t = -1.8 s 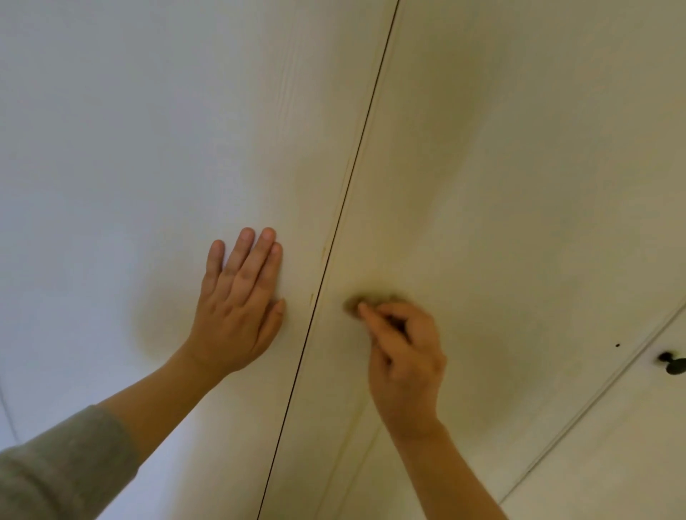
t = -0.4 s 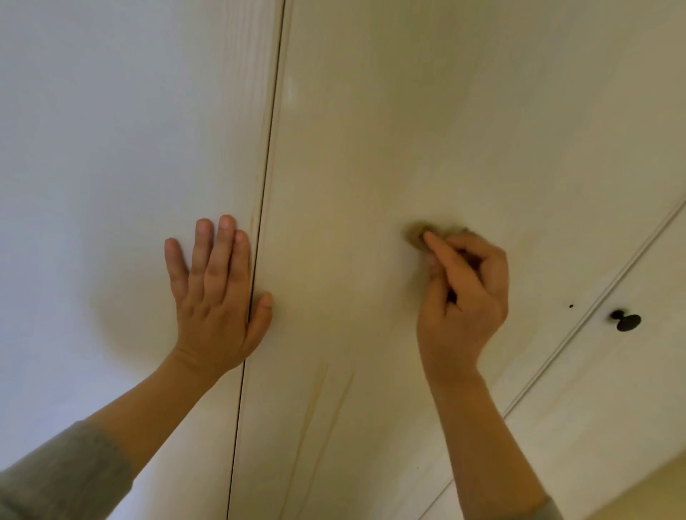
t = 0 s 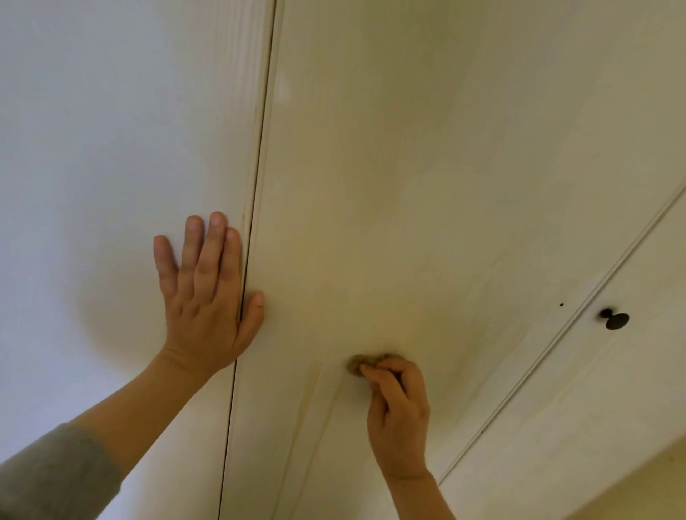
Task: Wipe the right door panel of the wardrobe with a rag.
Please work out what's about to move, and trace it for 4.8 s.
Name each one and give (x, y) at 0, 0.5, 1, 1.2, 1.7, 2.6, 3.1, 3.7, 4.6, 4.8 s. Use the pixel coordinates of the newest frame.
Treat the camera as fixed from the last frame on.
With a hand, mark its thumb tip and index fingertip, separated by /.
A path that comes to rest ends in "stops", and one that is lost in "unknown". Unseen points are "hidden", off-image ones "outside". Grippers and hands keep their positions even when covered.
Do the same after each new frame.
brownish-gray folded rag: (368, 363) (419, 306) (521, 206) (450, 305) (532, 247) (477, 363) (590, 251) (554, 304) (341, 344) (283, 312)
left hand: (256, 279)/(226, 222) (256, 277)/(227, 221) (257, 279)/(228, 222) (257, 278)/(226, 220) (256, 279)/(226, 222) (256, 279)/(225, 220) (258, 279)/(225, 220) (258, 279)/(226, 221) (189, 345)/(164, 285) (169, 361)/(153, 301)
right hand: (378, 369)/(363, 362) (432, 315)/(416, 308) (535, 226)/(527, 212) (462, 317)/(446, 309) (537, 265)/(529, 249) (483, 372)/(474, 358) (600, 274)/(599, 256) (580, 299)/(588, 286) (347, 355)/(342, 342) (291, 326)/(286, 310)

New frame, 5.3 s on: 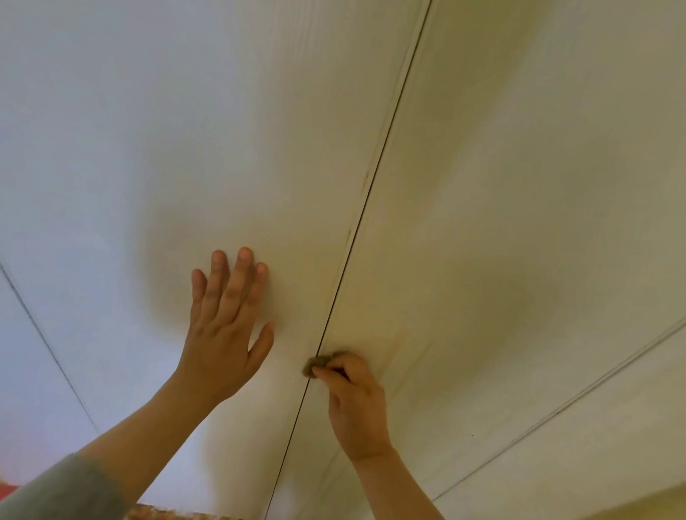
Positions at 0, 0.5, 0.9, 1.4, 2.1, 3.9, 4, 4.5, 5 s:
brownish-gray folded rag: (320, 365) (366, 345) (443, 279) (428, 341) (504, 341) (550, 378) (582, 354) (522, 409) (413, 357)
left hand: (270, 314)/(258, 258) (280, 313)/(254, 257) (337, 313)/(295, 254) (361, 331)/(299, 253) (365, 330)/(301, 252) (364, 331)/(301, 251) (365, 329)/(299, 251) (367, 330)/(301, 251) (297, 367)/(276, 303)
right hand: (327, 370)/(315, 365) (371, 345)/(359, 342) (450, 290)/(445, 277) (434, 352)/(423, 341) (520, 333)/(522, 322) (579, 372)/(589, 373) (616, 350)/(628, 349) (552, 405)/(557, 403) (415, 369)/(412, 360)

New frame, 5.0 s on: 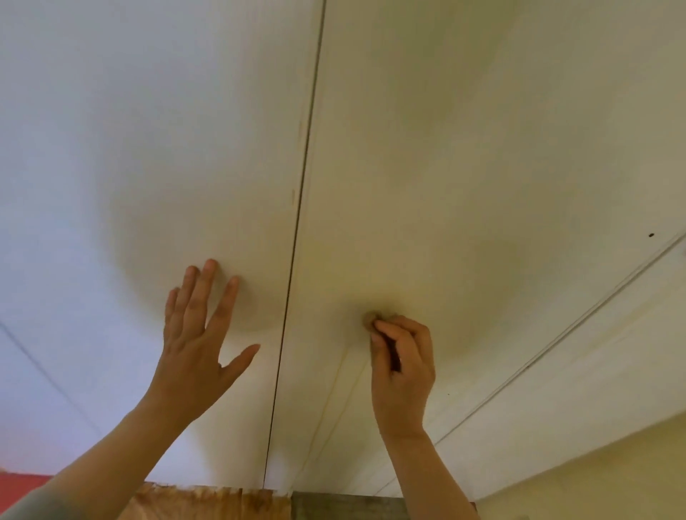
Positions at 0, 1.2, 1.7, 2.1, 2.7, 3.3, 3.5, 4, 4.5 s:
brownish-gray folded rag: (375, 321) (322, 365) (367, 317) (360, 366) (374, 372) (392, 375) (445, 355) (421, 378) (434, 383)
left hand: (258, 337)/(232, 275) (242, 360)/(211, 302) (291, 363)/(261, 318) (292, 347)/(265, 317) (292, 350)/(266, 323) stops
right hand: (377, 332)/(374, 323) (320, 369)/(314, 365) (372, 323)/(367, 316) (369, 371)/(363, 366) (385, 376)/(377, 371) (401, 381)/(393, 376) (450, 362)/(448, 354) (431, 386)/(424, 379) (442, 388)/(434, 385)

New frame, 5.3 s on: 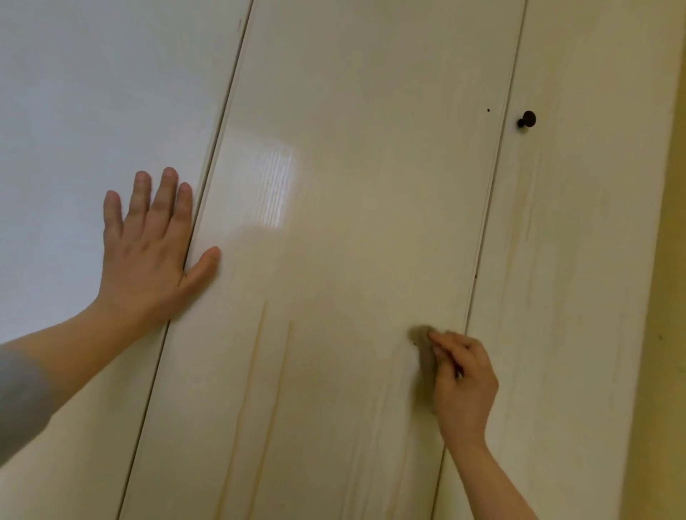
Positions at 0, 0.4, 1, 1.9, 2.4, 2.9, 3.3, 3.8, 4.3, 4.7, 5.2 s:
brownish-gray folded rag: (424, 345) (416, 315) (399, 293) (319, 389) (315, 337) (326, 262) (297, 336) (260, 389) (244, 306) (263, 247) (198, 389)
left hand: (215, 245)/(180, 183) (204, 327)/(167, 265) (204, 326)/(166, 262) (203, 326)/(167, 262) (202, 325)/(168, 262) (201, 326)/(168, 263) (171, 337)/(152, 273) (170, 337)/(152, 274) (145, 343)/(131, 281) stops
right hand: (436, 351)/(427, 333) (428, 334)/(418, 314) (411, 308)/(402, 293) (339, 401)/(319, 386) (336, 352)/(322, 336) (339, 278)/(331, 260) (313, 348)/(299, 333) (278, 401)/(258, 386) (266, 322)/(247, 304) (280, 261)/(268, 241) (222, 395)/(195, 385)

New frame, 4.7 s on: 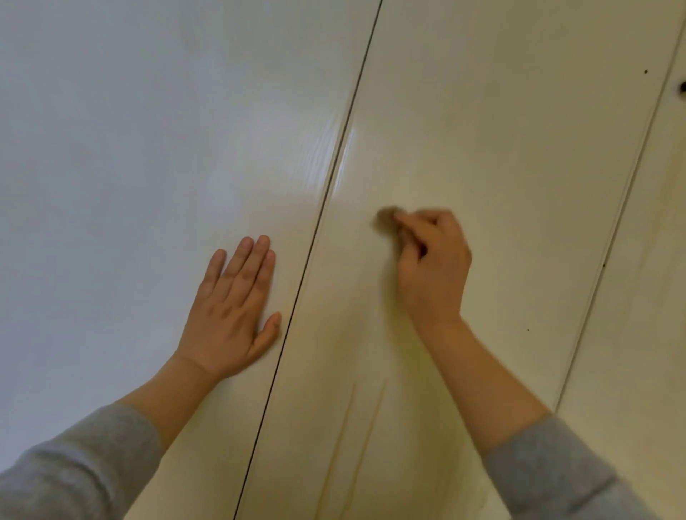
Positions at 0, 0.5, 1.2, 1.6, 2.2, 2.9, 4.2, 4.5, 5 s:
brownish-gray folded rag: (391, 220) (323, 348) (303, 318) (296, 309) (327, 318) (352, 365) (389, 409) (417, 383) (400, 464)
left hand: (278, 305)/(268, 246) (278, 306)/(269, 246) (269, 297)/(264, 246) (244, 314)/(243, 263) (243, 316)/(241, 265) (243, 316)/(240, 265) (242, 317)/(238, 264) (260, 321)/(250, 269) (287, 334)/(272, 276)
right hand: (408, 235)/(396, 214) (344, 356)/(322, 344) (324, 324)/(305, 313) (314, 313)/(302, 302) (352, 325)/(334, 312) (374, 378)/(354, 366) (409, 428)/(389, 409) (441, 407)/(420, 382) (423, 484)/(401, 460)

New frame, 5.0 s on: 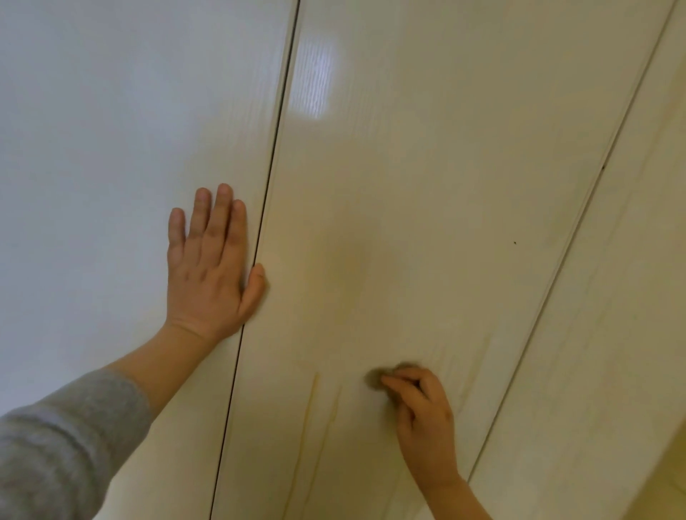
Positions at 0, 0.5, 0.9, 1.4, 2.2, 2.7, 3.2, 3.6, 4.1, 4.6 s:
brownish-gray folded rag: (383, 377) (408, 376) (477, 264) (481, 302) (511, 269) (475, 384) (323, 380) (247, 370) (302, 322) (328, 337)
left hand: (257, 257)/(232, 192) (257, 254)/(232, 190) (257, 255)/(231, 190) (257, 256)/(232, 191) (257, 256)/(232, 191) (258, 256)/(232, 192) (196, 337)/(178, 285) (191, 340)/(179, 285) (189, 339)/(177, 287) (186, 338)/(174, 285)
right hand: (405, 393)/(384, 374) (426, 392)/(404, 376) (492, 280)/(481, 264) (501, 322)/(486, 304) (522, 286)/(514, 270) (485, 399)/(477, 383) (337, 388)/(333, 371) (257, 374)/(252, 365) (320, 332)/(313, 322) (344, 350)/(333, 340)

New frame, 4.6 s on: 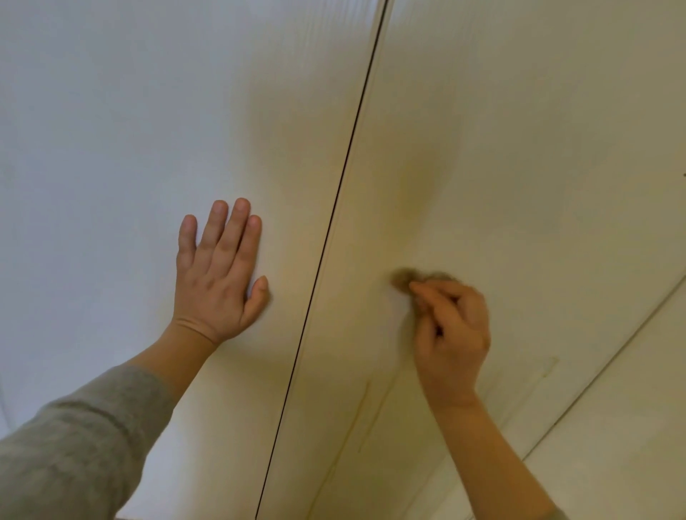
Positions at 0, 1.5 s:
brownish-gray folded rag: (413, 280) (446, 347)
left hand: (263, 266)/(253, 208) (335, 269)/(325, 205)
right hand: (431, 296)/(418, 284) (464, 359)/(446, 350)

